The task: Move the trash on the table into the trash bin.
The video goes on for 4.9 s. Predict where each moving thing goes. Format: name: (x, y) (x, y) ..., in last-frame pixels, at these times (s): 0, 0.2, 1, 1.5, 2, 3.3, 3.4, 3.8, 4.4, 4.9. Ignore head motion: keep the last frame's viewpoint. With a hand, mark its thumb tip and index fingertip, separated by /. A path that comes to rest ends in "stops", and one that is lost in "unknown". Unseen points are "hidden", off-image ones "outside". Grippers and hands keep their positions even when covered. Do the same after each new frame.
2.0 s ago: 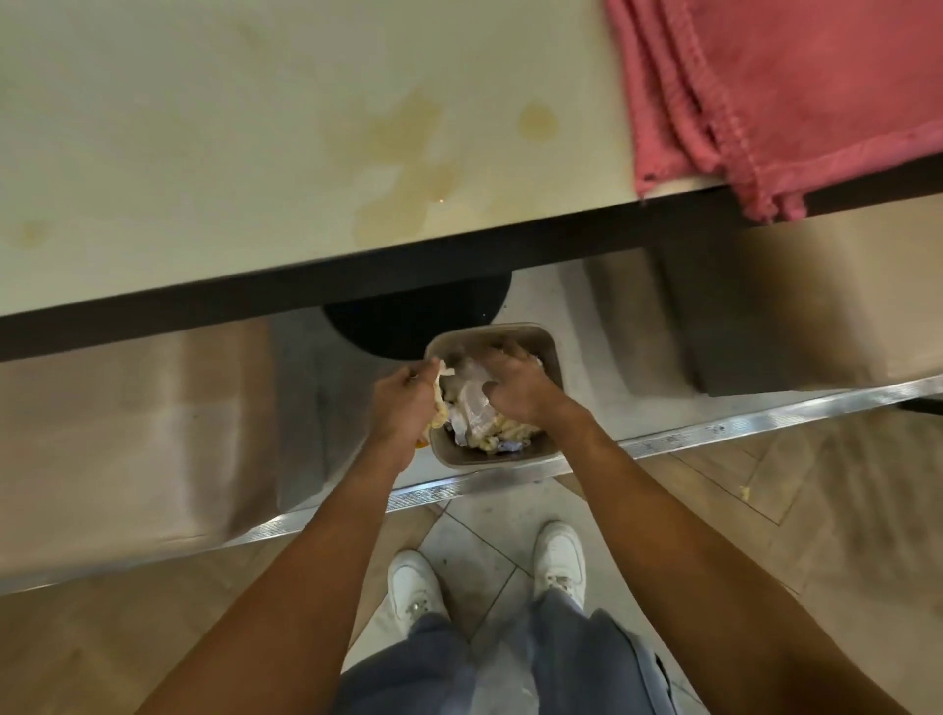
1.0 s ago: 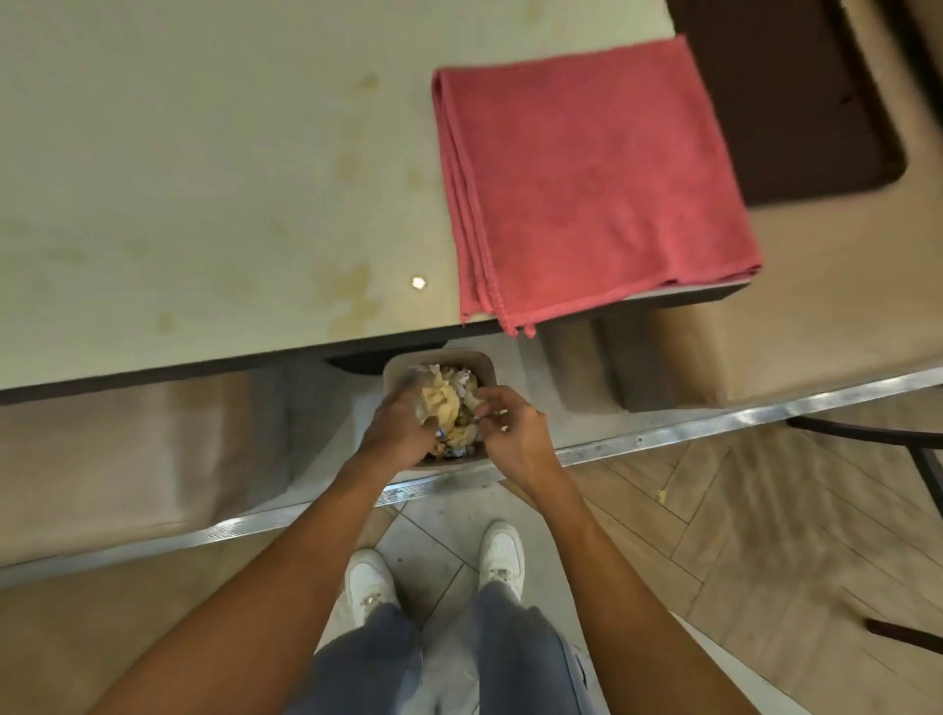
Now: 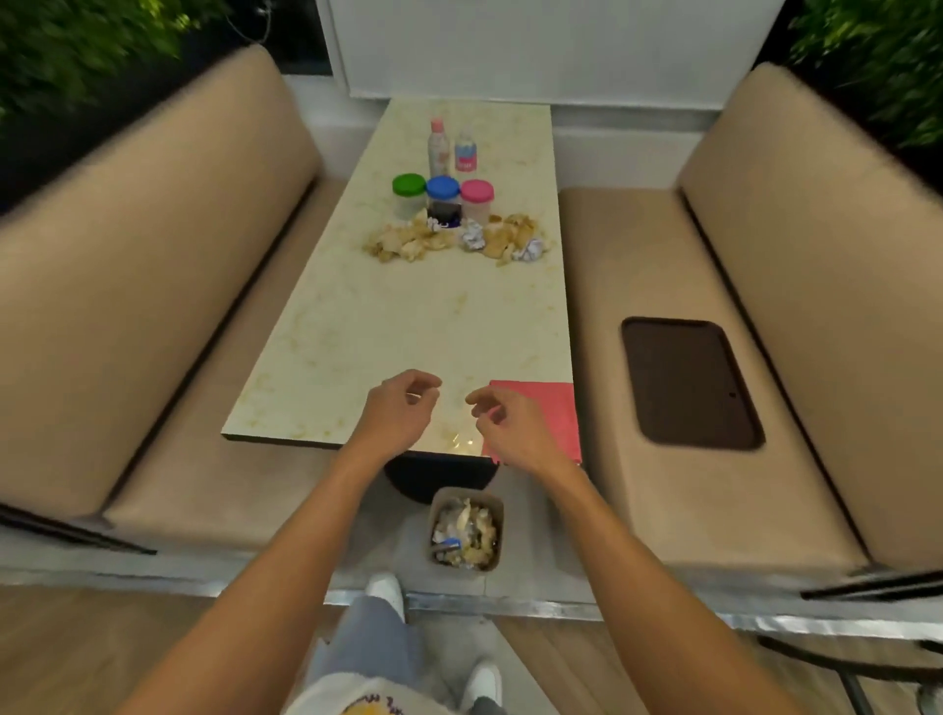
soggy brown tissue: (411, 249) (411, 249) (411, 249) (389, 259) (389, 248) (386, 232) (386, 232) (386, 257) (360, 259) (354, 270)
left hand: (433, 389)/(440, 383) (419, 340)/(425, 334) (348, 221)/(355, 219) (355, 232)/(360, 231) (355, 236)/(358, 238) (356, 260)/(367, 268) (359, 266)/(368, 272) (358, 271)/(364, 275) (353, 262)/(367, 265) (347, 262)/(357, 272)
right hand: (484, 418)/(467, 401) (473, 363)/(456, 348) (394, 234)/(390, 223) (389, 253)/(388, 238) (396, 237)/(390, 235) (383, 265)/(362, 258) (396, 259)/(378, 250) (390, 264)/(390, 252) (367, 261)/(366, 252) (383, 244)/(366, 239)

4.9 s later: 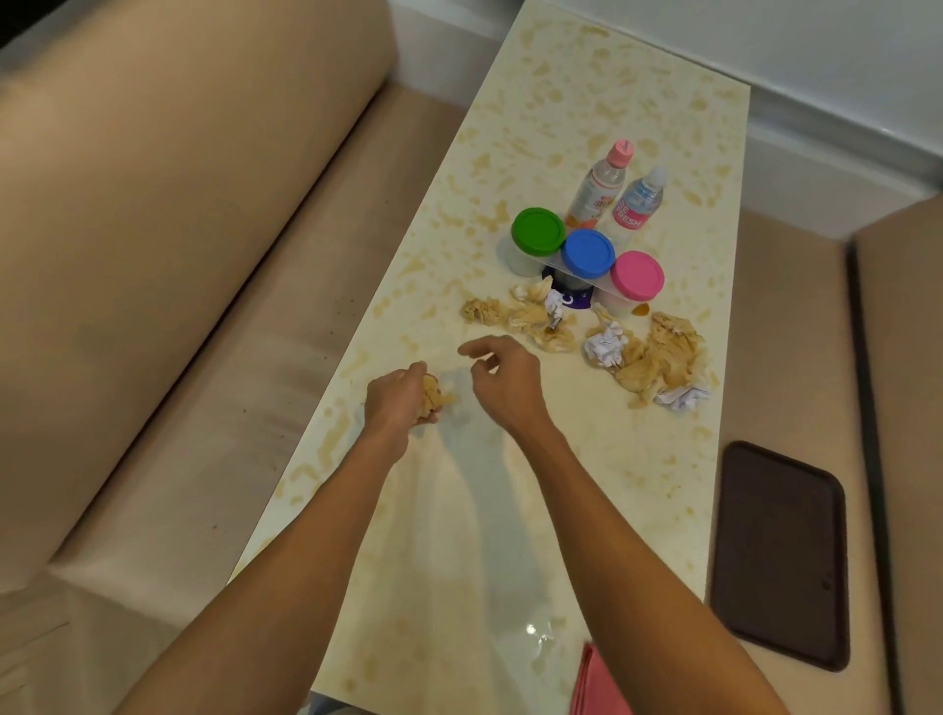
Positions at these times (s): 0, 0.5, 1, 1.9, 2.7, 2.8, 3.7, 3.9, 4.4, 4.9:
soggy brown tissue: (432, 395) (416, 401) (424, 405) (433, 410) (438, 413) (441, 417) (486, 615) outside outside (448, 678)
clump of crumpled brown tissues: (516, 317) (512, 317) (524, 320) (541, 325) (548, 360) (552, 374) (577, 690) outside outside outside
left hand: (422, 367)/(433, 384) (432, 362)/(421, 395) (439, 373)/(428, 400) (448, 378)/(440, 401) (456, 383)/(446, 404) (465, 388)/(450, 408) (511, 596)/(504, 594) (519, 706)/(513, 704) outside (463, 682)/(458, 680)
right hand: (487, 371)/(462, 354) (468, 331)/(460, 310) (502, 343)/(488, 320) (526, 345)/(516, 322) (543, 372)/(538, 357) (544, 384)/(541, 368) (550, 655)/(547, 637) outside outside (496, 714)/(503, 688)

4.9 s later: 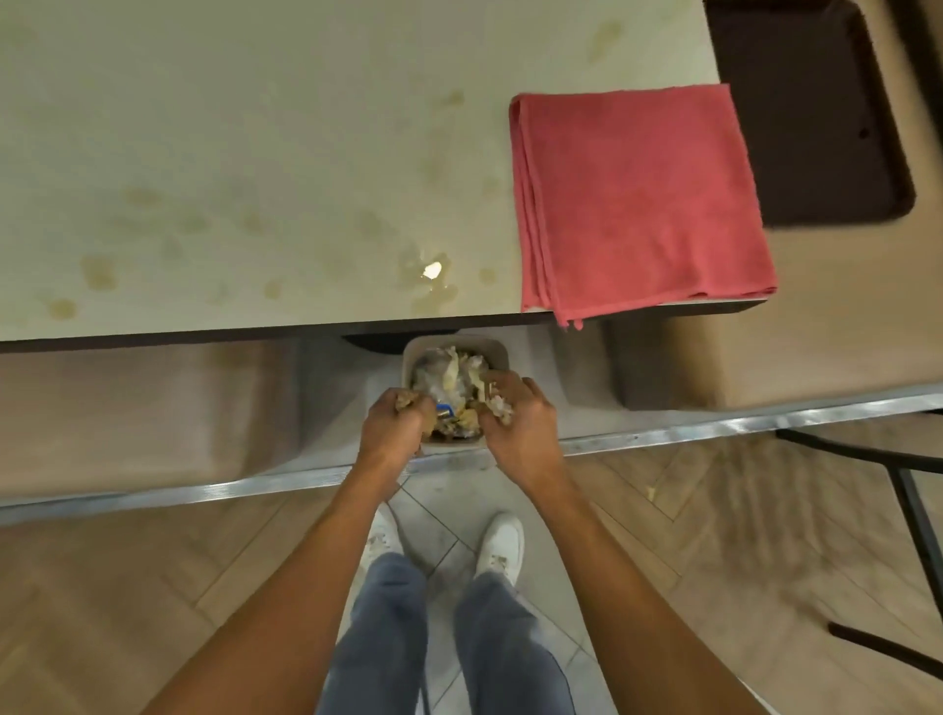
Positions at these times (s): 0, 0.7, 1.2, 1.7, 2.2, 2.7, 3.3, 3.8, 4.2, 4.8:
soggy brown tissue: (408, 401) (404, 380) (460, 385) (460, 395) (460, 395) (460, 395) (460, 395) hidden hidden hidden
clump of crumpled brown tissues: (498, 404) (447, 395) hidden hidden hidden hidden hidden hidden hidden hidden
left hand: (429, 397)/(426, 401) (421, 374)/(411, 372) (472, 403)/(437, 359) (459, 411)/(438, 366) (435, 443)/(429, 409) (415, 300)/(423, 259) outside outside outside outside
right hand: (486, 414)/(484, 382) (432, 403)/(443, 371) (469, 399)/(482, 358) (481, 407)/(486, 366) (503, 458)/(501, 391) (593, 331)/(545, 209) outside outside outside outside

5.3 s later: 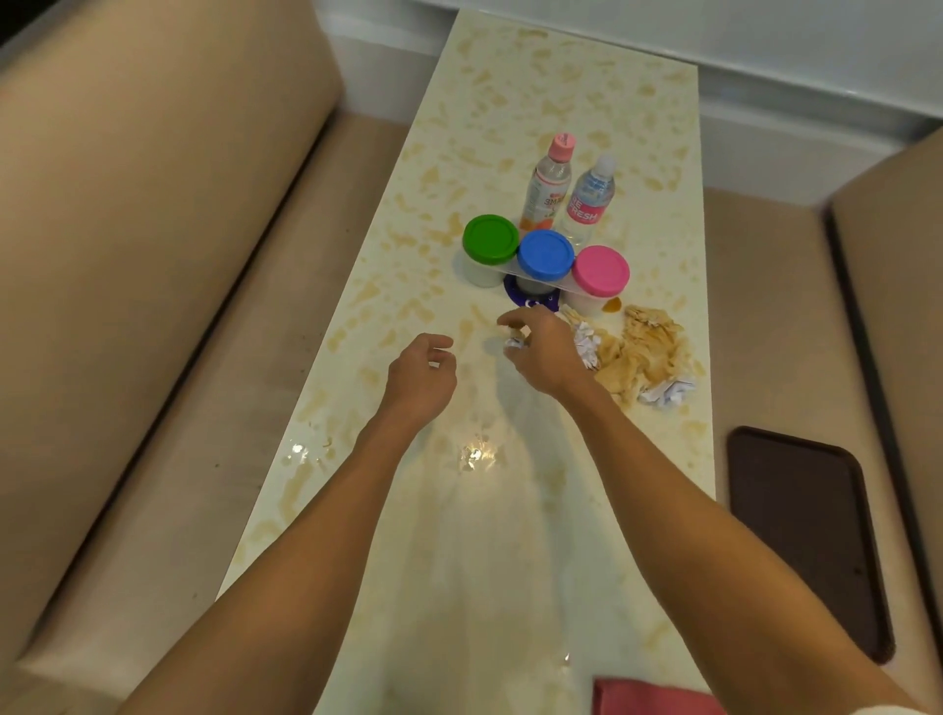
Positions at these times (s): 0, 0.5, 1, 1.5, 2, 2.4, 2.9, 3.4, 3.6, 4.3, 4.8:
small white paper ball with tan scrap: (517, 336) (496, 382) hidden hidden hidden hidden hidden hidden hidden hidden hidden
crumpled white paper ball: (585, 345) (585, 345) (573, 351) (552, 376) (518, 409) (524, 409) (514, 410) (505, 413) (503, 412) (495, 418) (489, 428)
crumpled white paper: (667, 391) (667, 391) (667, 391) (667, 391) (667, 391) (667, 391) (666, 387) (658, 389) (644, 367) (605, 414) (610, 457)
soggy brown tissue: (620, 370) (620, 370) (620, 370) (620, 370) (620, 370) (620, 370) (620, 370) (620, 370) (620, 370) (582, 399) (572, 409)
left hand: (445, 354)/(451, 342) (482, 347)/(512, 369) (491, 358)/(505, 382) (487, 362)/(503, 384) (512, 371)/(534, 393) (530, 392)/(537, 402) (518, 390)/(525, 400) (510, 394)/(516, 403) (509, 395)/(515, 402) (499, 401)/(504, 408) (492, 414)/(495, 422)
right hand: (513, 348)/(504, 322) (496, 391)/(498, 360) (581, 374)/(571, 337) (544, 388)/(545, 373) (520, 417)/(524, 400) (556, 425)/(540, 406) (642, 399)/(664, 377) (643, 391)/(653, 387) (630, 369)/(649, 342) (592, 418)/(602, 377) (588, 419)/(573, 405)

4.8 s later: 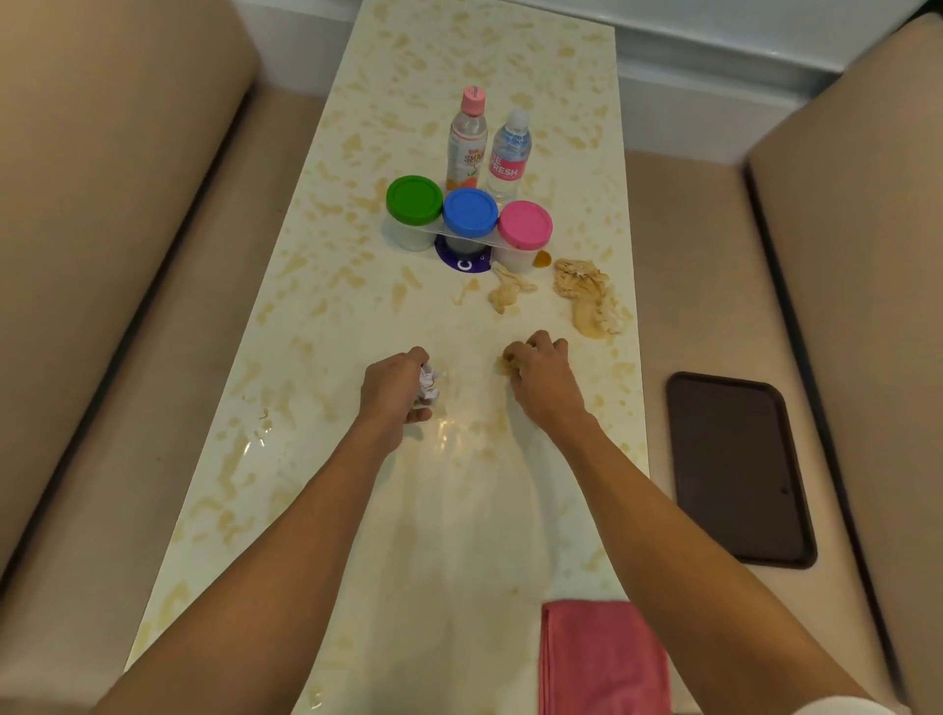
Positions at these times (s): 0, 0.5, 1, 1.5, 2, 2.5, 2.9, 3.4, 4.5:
crumpled white paper ball: (427, 385) (438, 470) (464, 674) outside outside (424, 658) (415, 645) (454, 630) outside
crumpled white paper: (541, 398) (545, 446) (571, 642) outside outside (476, 619) (443, 614) (485, 612) (485, 612)
soggy brown tissue: (508, 361) (522, 470) outside outside outside (459, 650) (457, 625) (470, 660) (470, 660)
left hand: (425, 367)/(428, 374) (461, 438)/(448, 452) (489, 620)/(485, 639) outside outside (437, 635)/(432, 645) (423, 631)/(417, 629) (471, 620)/(453, 597) outside
right hand: (524, 368)/(510, 357) (523, 450)/(515, 433) (536, 643)/(530, 630) outside outside (462, 622)/(470, 605) (427, 629)/(448, 587) (475, 651)/(493, 607) outside

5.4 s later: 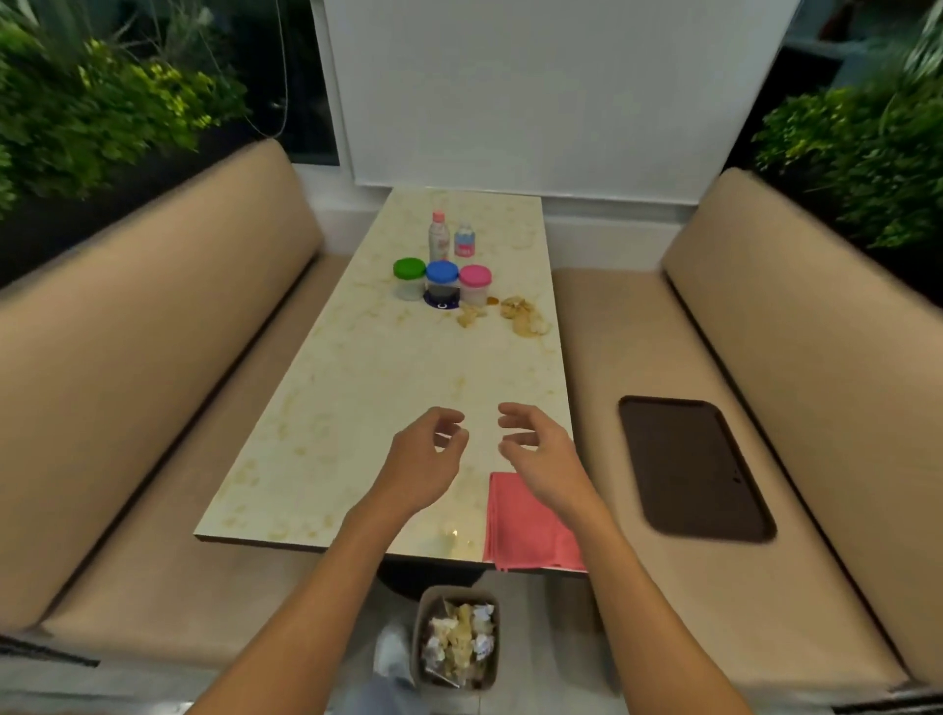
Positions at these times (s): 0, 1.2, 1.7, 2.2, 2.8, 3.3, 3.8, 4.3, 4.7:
large soggy brown tissue: (522, 315) (522, 315) (518, 309) (500, 315) (495, 302) (487, 320) (467, 334) (442, 332) (433, 343)
left hand: (460, 427)/(463, 414) (483, 306)/(482, 305) (482, 321)/(483, 320) (482, 317)/(482, 324) (457, 335)/(472, 342) (441, 338)/(453, 343) (428, 338)/(439, 343) (434, 333)/(446, 341) (425, 335)/(435, 345)
right hand: (506, 441)/(500, 406) (527, 326)/(530, 312) (523, 334)/(517, 325) (508, 335)/(504, 327) (489, 342)/(471, 325) (474, 324)/(502, 322) (471, 345)/(467, 338) (454, 339)/(439, 332) (470, 318)/(469, 304)

